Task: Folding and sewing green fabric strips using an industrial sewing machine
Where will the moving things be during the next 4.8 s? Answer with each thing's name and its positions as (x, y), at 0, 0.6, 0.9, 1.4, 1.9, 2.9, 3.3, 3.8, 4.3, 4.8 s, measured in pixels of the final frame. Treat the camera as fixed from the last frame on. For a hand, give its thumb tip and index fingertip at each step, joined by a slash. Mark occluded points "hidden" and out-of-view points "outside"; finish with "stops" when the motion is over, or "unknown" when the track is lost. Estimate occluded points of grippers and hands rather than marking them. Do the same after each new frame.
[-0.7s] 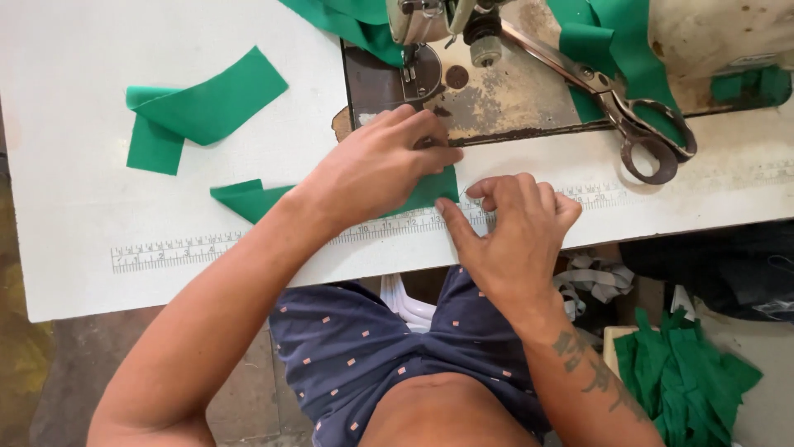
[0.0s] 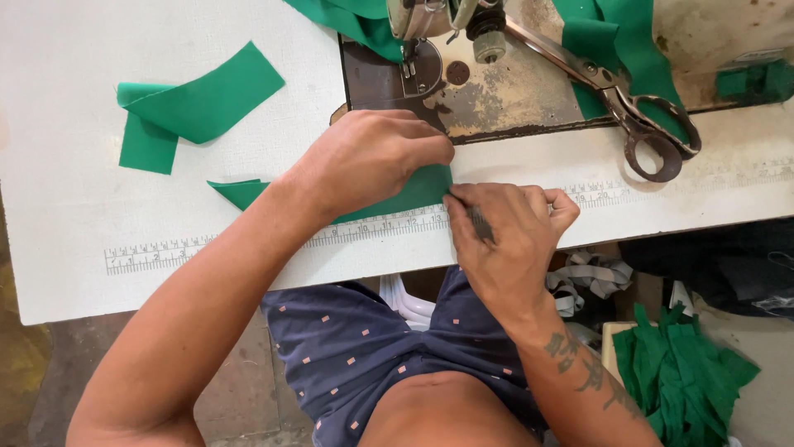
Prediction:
green fabric strip: (333, 196) (329, 190) (326, 180) (311, 179) (306, 172) (292, 106) (289, 114) (284, 102) (286, 56) (275, 60)
green fabric strip: (192, 107) (192, 107) (192, 107) (192, 107) (192, 107) (192, 107) (192, 107) (192, 107) (192, 107) (170, 227)
left hand: (414, 151)/(437, 159) (414, 165)/(426, 155) (400, 166)/(419, 158) (402, 194)/(419, 178) (401, 188)/(422, 172) (363, 103)/(398, 93) (369, 112)/(397, 94) (369, 104)/(399, 82) (324, 69)/(354, 32) (216, 234)/(218, 205)
right hand: (450, 194)/(455, 193) (432, 258)/(437, 199) (447, 269)/(429, 189) (451, 267)/(424, 180) (451, 268)/(420, 181) (430, 184)/(413, 110) (429, 180)/(415, 106) (418, 166)/(406, 91) (422, 161)/(418, 69) (457, 178)/(467, 150)

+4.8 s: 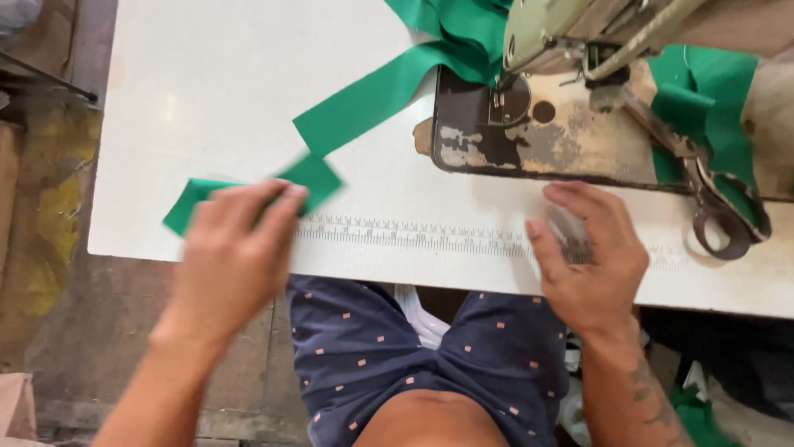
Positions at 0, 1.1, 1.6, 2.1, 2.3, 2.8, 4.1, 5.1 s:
green fabric strip: (248, 199) (413, 218) (388, 181) (382, 118) (381, 118) (379, 120) (379, 119) (376, 109)
left hand: (291, 215)/(301, 189) (512, 165)/(515, 172) (458, 169)/(510, 162) (463, 154)/(483, 145) (464, 151)/(480, 147) (456, 146)/(489, 143) (465, 142)/(493, 130) (455, 126)/(488, 114)
right hand: (534, 215)/(551, 191) (527, 209)/(535, 203) (486, 267)/(505, 204) (493, 238)/(494, 161) (497, 236)/(494, 157) (506, 227)/(494, 157) (503, 211)/(492, 146) (504, 186)/(500, 126)

